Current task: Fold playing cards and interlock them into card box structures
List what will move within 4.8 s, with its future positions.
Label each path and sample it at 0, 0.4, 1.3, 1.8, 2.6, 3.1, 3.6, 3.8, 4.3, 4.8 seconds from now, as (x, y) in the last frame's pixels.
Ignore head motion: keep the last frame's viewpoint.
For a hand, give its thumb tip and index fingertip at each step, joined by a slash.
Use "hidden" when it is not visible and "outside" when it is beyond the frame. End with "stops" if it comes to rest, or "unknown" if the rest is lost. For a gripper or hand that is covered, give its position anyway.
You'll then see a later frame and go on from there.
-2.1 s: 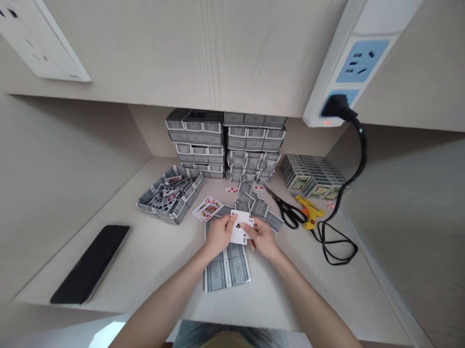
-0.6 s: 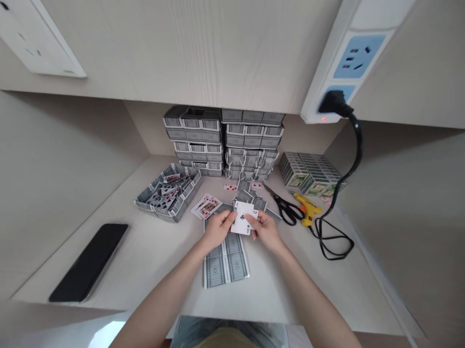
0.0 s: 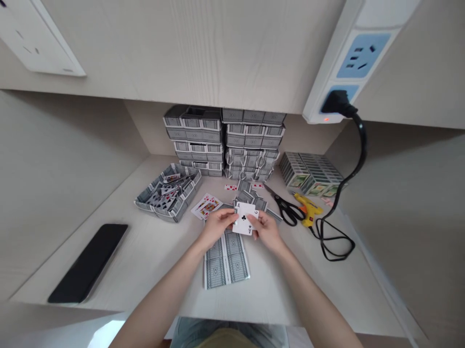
pair of club playing cards with grey backs: (245, 218) (244, 219) (243, 216) (246, 218) (248, 221) (243, 214) (244, 216) (240, 212) (239, 211) (245, 221)
left hand: (239, 216)/(238, 213) (238, 217)/(238, 218) (238, 218)/(233, 220) (243, 224)/(239, 229) (244, 227)/(242, 232) (238, 218)/(235, 222) (242, 221)/(237, 224) (237, 216)/(231, 218) (236, 214)/(229, 216) (246, 221)/(239, 223)

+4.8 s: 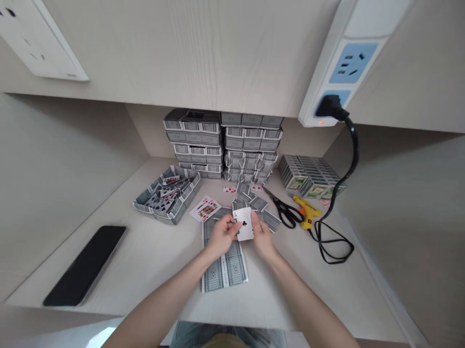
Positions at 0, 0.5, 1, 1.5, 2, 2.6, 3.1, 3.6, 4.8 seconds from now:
pair of club playing cards with grey backs: (243, 223) (242, 226) (238, 225) (236, 227) (236, 227) (236, 227) (238, 230) (237, 232) (237, 240)
left hand: (244, 223)/(237, 225) (240, 223)/(240, 225) (232, 219)/(233, 214) (230, 220)/(230, 218) (230, 219)/(232, 211) (229, 219)/(232, 212) (230, 219)/(231, 217) (229, 221)/(232, 219) (229, 226)/(234, 230)
right hand: (252, 215)/(243, 225) (249, 220)/(244, 228) (245, 221)/(239, 214) (244, 222)/(245, 218) (244, 221)/(245, 218) (243, 221)/(244, 217) (244, 220)/(244, 222) (244, 221)/(243, 222) (242, 221)/(243, 236)

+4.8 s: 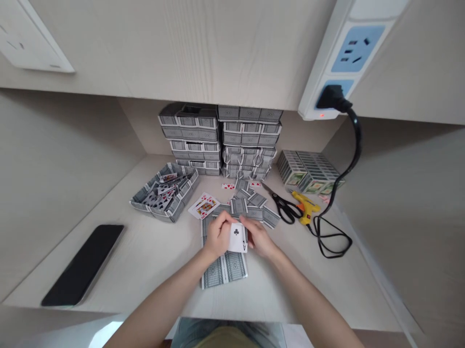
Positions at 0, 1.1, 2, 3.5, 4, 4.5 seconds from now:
pair of club playing cards with grey backs: (237, 237) (240, 231) (239, 230) (231, 221) (235, 218) (235, 222)
left hand: (229, 223)/(234, 227) (236, 219)/(235, 225) (237, 221)/(233, 230) (233, 213)/(229, 207) (228, 210)/(232, 215) (228, 216)/(232, 216)
right hand: (241, 218)/(242, 233) (243, 219)/(248, 230) (243, 222)/(240, 230) (236, 225)/(238, 219) (239, 219)/(242, 215) (243, 217)/(243, 219)

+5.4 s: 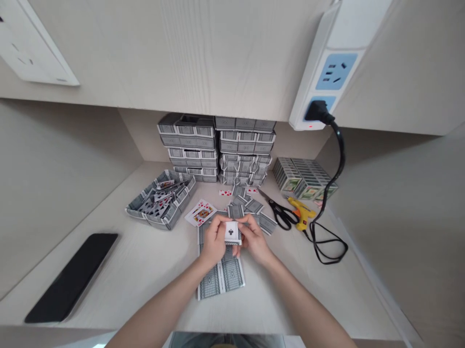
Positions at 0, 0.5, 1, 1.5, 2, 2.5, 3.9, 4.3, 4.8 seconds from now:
pair of club playing cards with grey backs: (232, 232) (230, 236) (231, 242) (232, 239) (234, 240) (234, 239) (232, 227) stops
left hand: (224, 224)/(229, 224) (223, 226)/(228, 228) (224, 229)/(230, 236) (230, 223)/(224, 232) (233, 226)/(230, 236) (232, 228)/(232, 235) (224, 220)/(228, 215) (227, 219)/(231, 217) (228, 222)/(233, 219)
right hand: (239, 224)/(238, 224) (242, 223)/(231, 229) (235, 228)/(226, 241) (236, 228)/(228, 235) (235, 228)/(230, 238) (234, 228)/(232, 237) (238, 227)/(239, 227) (240, 226)/(237, 225) (237, 227)/(235, 222)

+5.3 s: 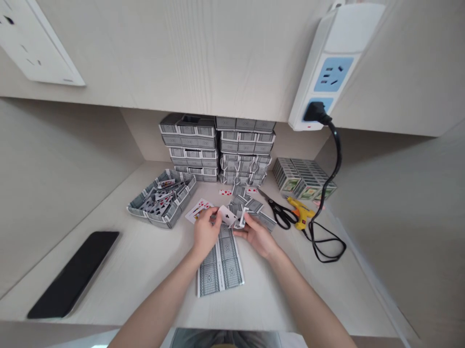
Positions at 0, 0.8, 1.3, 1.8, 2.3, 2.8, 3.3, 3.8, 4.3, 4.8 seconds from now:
left hand: (220, 214)/(220, 211) (238, 234)/(234, 233) (234, 235)/(233, 234) (242, 241)/(238, 231) (240, 233)/(237, 229) (238, 228)/(241, 219) (233, 229)/(234, 211) (230, 230)/(236, 211) (231, 231)/(238, 212) (230, 227)/(233, 208)
right hand: (246, 215)/(240, 215) (244, 219)/(242, 213) (240, 222)/(237, 220) (239, 223)/(238, 218) (237, 228)/(249, 202) (236, 230)/(240, 206) (243, 219)/(241, 214) (241, 222)/(242, 221) (241, 222)/(243, 225) (241, 220)/(239, 218)

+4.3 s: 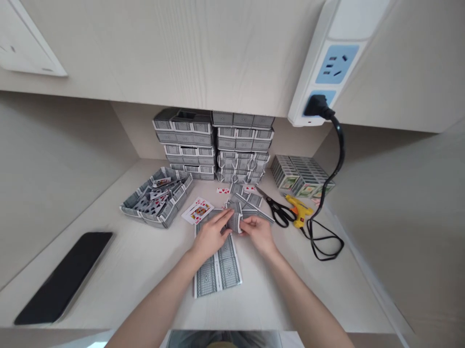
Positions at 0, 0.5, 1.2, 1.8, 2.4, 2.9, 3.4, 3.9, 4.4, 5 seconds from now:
pair of club playing cards with grey backs: (235, 221) (232, 217) (232, 217) (228, 235) (236, 227) (262, 208) (265, 210) (255, 209) (248, 212) (248, 211)
red face playing card: (198, 211) (198, 211) (198, 211) (198, 211) (198, 211) (201, 207) (204, 205) (222, 212) (228, 221) (228, 219)
left hand: (228, 230)/(235, 212) (228, 227)/(231, 208) (234, 225)/(231, 207) (227, 217)/(227, 227) (232, 220)/(228, 234) (203, 214)/(200, 202) (203, 213)/(203, 201) (224, 221)/(228, 211) (230, 229)/(236, 222) (229, 228)/(237, 223)
right hand: (238, 222)/(241, 225) (238, 220)/(237, 218) (236, 223)/(240, 222) (228, 234)/(229, 232) (242, 217)/(237, 224) (260, 207)/(261, 202) (263, 209)/(266, 204) (257, 209)/(260, 203) (250, 211)/(248, 209) (248, 214)/(252, 200)

